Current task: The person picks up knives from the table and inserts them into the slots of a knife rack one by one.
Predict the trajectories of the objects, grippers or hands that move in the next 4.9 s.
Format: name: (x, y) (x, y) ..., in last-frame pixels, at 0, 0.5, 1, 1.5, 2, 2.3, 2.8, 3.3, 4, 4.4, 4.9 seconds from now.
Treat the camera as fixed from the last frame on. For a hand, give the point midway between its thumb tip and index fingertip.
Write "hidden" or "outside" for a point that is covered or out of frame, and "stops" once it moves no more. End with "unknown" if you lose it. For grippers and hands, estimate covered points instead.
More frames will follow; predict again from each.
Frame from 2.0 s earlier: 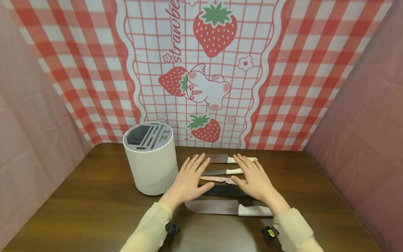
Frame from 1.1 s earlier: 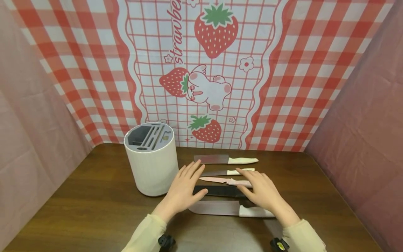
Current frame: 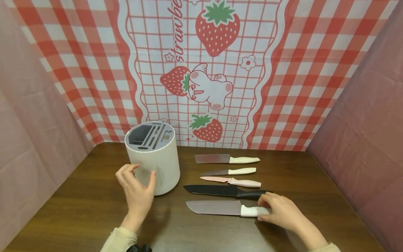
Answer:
large white-handled chef's knife: (232, 208) (232, 208) (232, 207) (233, 204) (232, 201) (232, 199) (230, 194) (226, 187) (218, 181) (213, 178) (215, 175)
right hand: (261, 212) (267, 213) (268, 211) (269, 205) (269, 201) (269, 197) (264, 185) (257, 174) (242, 163) (233, 157) (229, 151)

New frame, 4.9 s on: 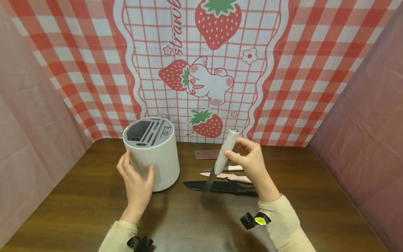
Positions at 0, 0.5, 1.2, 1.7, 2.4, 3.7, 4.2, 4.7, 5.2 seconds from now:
large white-handled chef's knife: (215, 172) (223, 177) (219, 178) (218, 178) (219, 180) (210, 180) (200, 173) (190, 169) (184, 164)
left hand: (145, 158) (152, 153) (183, 151) (213, 161) (225, 158) (216, 153) (203, 149) (189, 146) (185, 141)
right hand: (229, 148) (228, 147) (222, 146) (222, 146) (223, 143) (231, 145) (241, 156) (248, 171) (258, 182)

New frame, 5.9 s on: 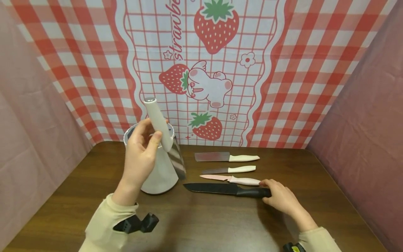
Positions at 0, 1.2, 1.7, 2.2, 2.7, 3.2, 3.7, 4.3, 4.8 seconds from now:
large white-handled chef's knife: (171, 150) (137, 119) (128, 112) (126, 111) (128, 113) (135, 115) (141, 117) (146, 123) (148, 126)
left hand: (166, 125) (109, 102) (99, 97) (101, 97) (107, 99) (120, 98) (128, 98) (138, 105) (141, 108)

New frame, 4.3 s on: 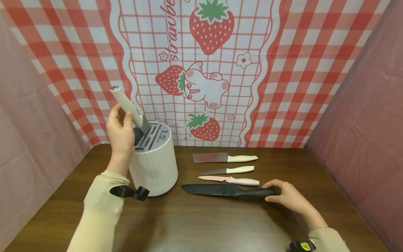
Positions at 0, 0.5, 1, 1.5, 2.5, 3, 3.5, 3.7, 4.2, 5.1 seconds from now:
large white-handled chef's knife: (142, 125) (144, 128) (145, 130) (145, 131) (147, 132) (148, 131) (148, 132) (148, 132) (148, 120) (147, 132)
black chef's knife: (228, 190) (227, 188) (227, 186) (226, 182) (221, 176) (220, 175) (217, 171) (216, 169) (218, 167) (216, 164)
left hand: (134, 107) (137, 110) (140, 111) (141, 113) (147, 112) (149, 111) (149, 113) (148, 113) (150, 115) (170, 119)
right hand: (267, 192) (266, 189) (266, 185) (265, 178) (258, 169) (255, 166) (251, 159) (248, 157) (247, 148) (238, 137)

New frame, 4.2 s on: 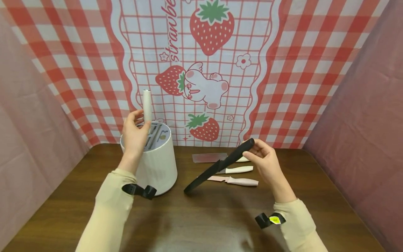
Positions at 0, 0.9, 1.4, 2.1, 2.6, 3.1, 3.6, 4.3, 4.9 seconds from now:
large white-handled chef's knife: (149, 120) (148, 131) stops
black chef's knife: (217, 167) (216, 164) (219, 165) (219, 165) (216, 166) (214, 166) (212, 162) (197, 154) (182, 147)
left hand: (150, 115) (170, 119) (196, 133) (223, 147) (223, 148) (220, 146) (216, 144) (196, 135) (177, 126)
right hand: (247, 148) (238, 137) (233, 134) (225, 131) (224, 133) (225, 134) (229, 137) (238, 150) (245, 166)

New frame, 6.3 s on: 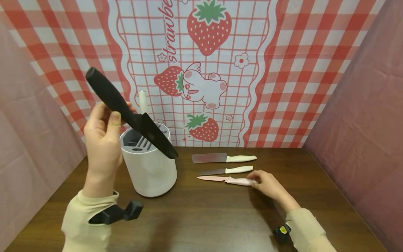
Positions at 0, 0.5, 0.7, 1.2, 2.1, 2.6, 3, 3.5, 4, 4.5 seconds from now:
black chef's knife: (144, 125) (131, 117) (122, 115) (103, 111) (106, 116) (117, 119) (124, 122) (131, 128) (135, 133) (136, 134)
small pink knife: (228, 180) (228, 180) (228, 180) (228, 180) (228, 180) (227, 180) (226, 178) (226, 176) (225, 173) (224, 171)
left hand: (127, 103) (104, 96) (92, 93) (65, 89) (79, 93) (101, 99) (114, 103) (124, 108) (130, 114) (136, 120)
right hand: (252, 180) (253, 180) (254, 181) (254, 180) (253, 180) (254, 181) (253, 177) (253, 174) (252, 168) (249, 164)

